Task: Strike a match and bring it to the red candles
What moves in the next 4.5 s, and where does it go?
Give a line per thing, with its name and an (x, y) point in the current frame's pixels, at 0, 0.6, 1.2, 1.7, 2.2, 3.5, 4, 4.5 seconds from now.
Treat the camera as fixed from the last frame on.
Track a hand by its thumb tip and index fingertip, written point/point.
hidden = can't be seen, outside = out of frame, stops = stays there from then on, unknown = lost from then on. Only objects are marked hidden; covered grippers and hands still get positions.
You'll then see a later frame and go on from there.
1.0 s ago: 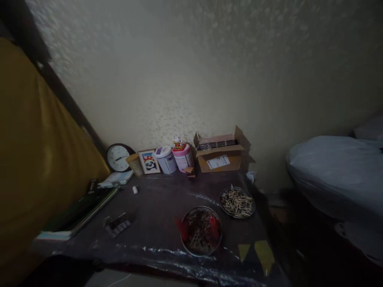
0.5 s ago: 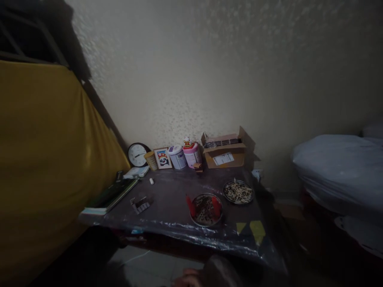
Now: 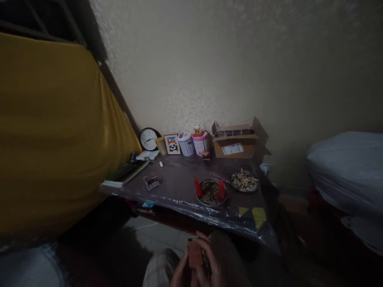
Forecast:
small brown matchbox: (195, 254) (203, 266) (206, 273) (209, 283) outside (201, 253) (202, 250) (200, 246)
right hand: (197, 257)/(194, 240) (211, 246)/(211, 254) (214, 257)/(212, 263) (218, 269)/(217, 280) (224, 276)/(221, 282) (211, 270)/(211, 276) (213, 260)/(212, 265) (215, 252)/(215, 257)

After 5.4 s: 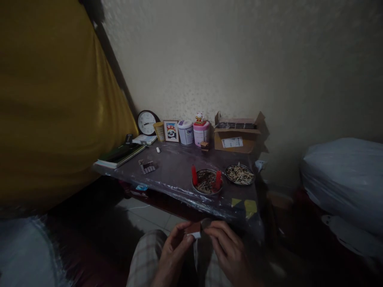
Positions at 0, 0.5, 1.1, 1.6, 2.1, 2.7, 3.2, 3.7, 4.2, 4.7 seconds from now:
small brown matchbox: (193, 230) (192, 227) (193, 218) (194, 214) (195, 212) (194, 212) (189, 215) (187, 217) (185, 220) (184, 220)
wooden matchstick: (202, 230) (200, 228) (199, 218) (202, 214) (204, 210) (217, 197) (229, 187) (232, 186) (232, 184) (230, 182)
left hand: (192, 235)/(190, 225) (188, 233)/(189, 223) (189, 226)/(189, 216) (190, 219)/(191, 210) (191, 217)/(192, 211) (189, 216)/(191, 211) (185, 218)/(188, 213) (185, 220)/(183, 215) (182, 222)/(182, 218) (183, 222)/(183, 218)
right hand: (213, 235)/(204, 235) (205, 232)/(202, 233) (206, 222)/(201, 221) (209, 218)/(204, 216) (212, 213)/(207, 211) (222, 199)/(219, 199) (234, 191)/(230, 191) (238, 190)/(234, 189) (238, 187)/(235, 186) (236, 186)/(233, 185)

